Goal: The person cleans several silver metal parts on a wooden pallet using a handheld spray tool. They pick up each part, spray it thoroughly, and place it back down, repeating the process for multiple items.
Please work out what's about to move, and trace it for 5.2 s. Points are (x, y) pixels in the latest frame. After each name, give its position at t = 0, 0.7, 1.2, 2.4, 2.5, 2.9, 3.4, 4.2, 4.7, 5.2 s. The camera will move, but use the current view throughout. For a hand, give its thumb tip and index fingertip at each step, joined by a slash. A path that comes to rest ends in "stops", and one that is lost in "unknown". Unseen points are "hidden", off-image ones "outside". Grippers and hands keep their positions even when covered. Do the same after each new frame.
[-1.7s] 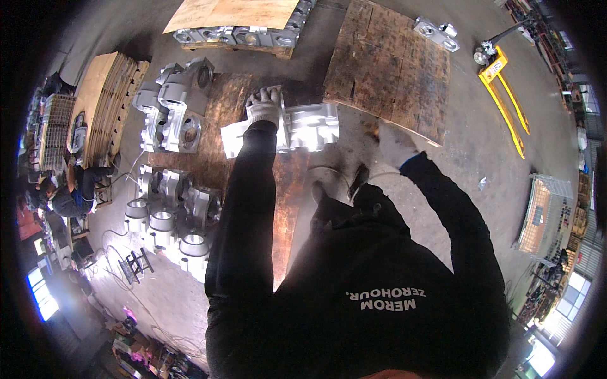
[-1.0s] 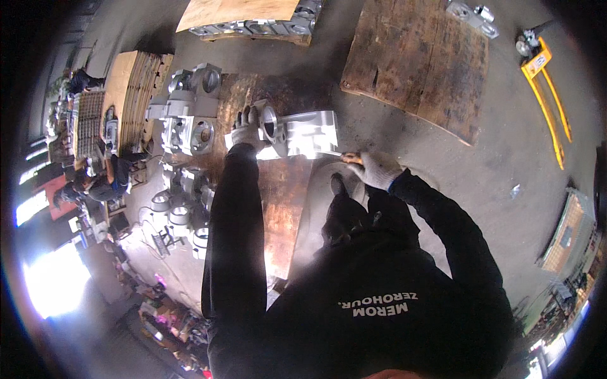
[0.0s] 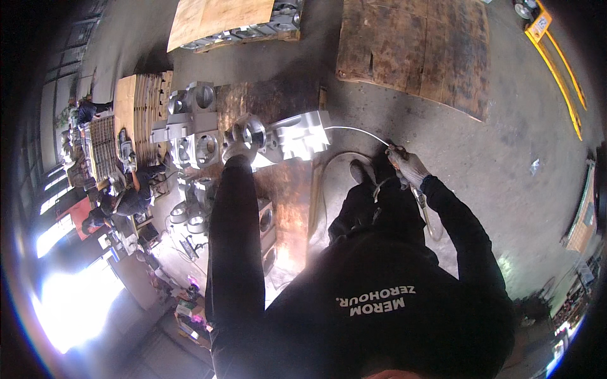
silver cast metal housing: (274, 141) (271, 142) (273, 144) (274, 144) (273, 144) (278, 144) (273, 138) (284, 121) (276, 119) (265, 126)
air spray gun with long curved nozzle: (397, 153) (401, 147) (388, 144) (388, 140) (393, 141) (405, 144) (394, 166) (269, 91) (252, 85) (223, 86)
left hand: (261, 139)/(233, 124) (253, 147)/(229, 127) (252, 150)/(227, 132) (257, 144)/(229, 129) (253, 144)/(226, 135) (230, 127)/(225, 131) (241, 107)/(238, 109) (241, 122)/(239, 124) (314, 153)/(305, 146) (290, 166)/(291, 162)
right hand: (392, 151)/(395, 165) (393, 148)/(398, 161) (381, 143)/(387, 155) (381, 141)/(383, 143) (385, 144)/(385, 146) (402, 141)/(407, 153) (391, 167)/(390, 167) (266, 100)/(275, 90) (253, 90)/(254, 79) (223, 92)/(224, 78)

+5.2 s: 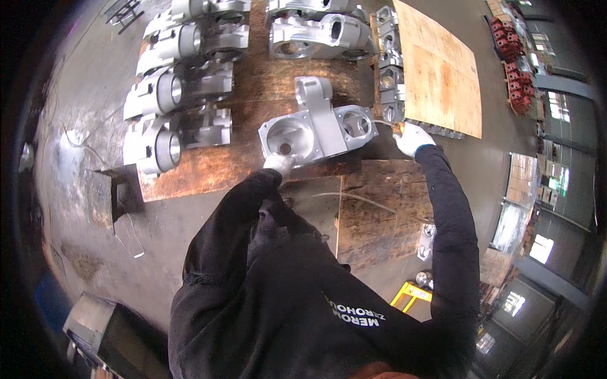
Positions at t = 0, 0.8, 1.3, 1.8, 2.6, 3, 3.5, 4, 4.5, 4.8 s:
air spray gun with long curved nozzle: (397, 128) (321, 152) (309, 154) (316, 214) (277, 246) (263, 241) (261, 236) (264, 244) (261, 227) (265, 236)
left hand: (288, 166)/(289, 163) (192, 225)/(186, 219) (169, 147)/(169, 132) (190, 141)/(188, 126) (182, 151)/(179, 142) (186, 153)/(183, 143) (184, 152)/(178, 144) (181, 151)/(181, 141) stops
right hand: (394, 130)/(402, 127) (322, 152)/(323, 148) (307, 157)/(313, 154) (318, 214)/(332, 210) (282, 243)/(281, 240) (263, 238)/(254, 240) (261, 232)/(255, 231) (263, 237)/(253, 239) (261, 224)/(250, 229) (264, 230)/(253, 233)

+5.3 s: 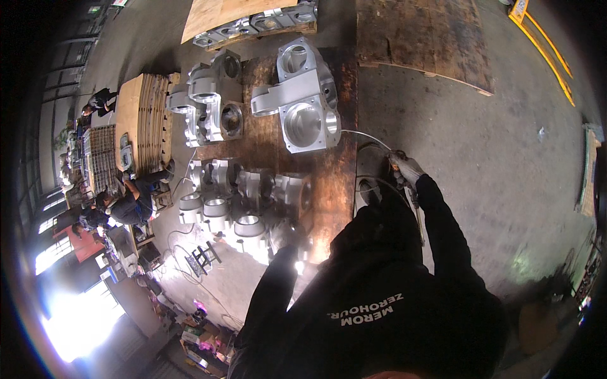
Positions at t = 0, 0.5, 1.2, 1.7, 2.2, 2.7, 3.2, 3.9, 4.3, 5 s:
air spray gun with long curved nozzle: (396, 157) (400, 152) (387, 142) (397, 138) (389, 134) (392, 125) (398, 113) (387, 96) (388, 92) (388, 87)
right hand: (387, 159)/(392, 170) (394, 152)/(395, 162) (384, 140)/(386, 153) (390, 136)/(394, 149) (387, 134)/(393, 148) (386, 122)/(390, 135) (392, 110)/(397, 123) (376, 95)/(380, 109) (382, 90)/(388, 104) (382, 83)/(386, 98)

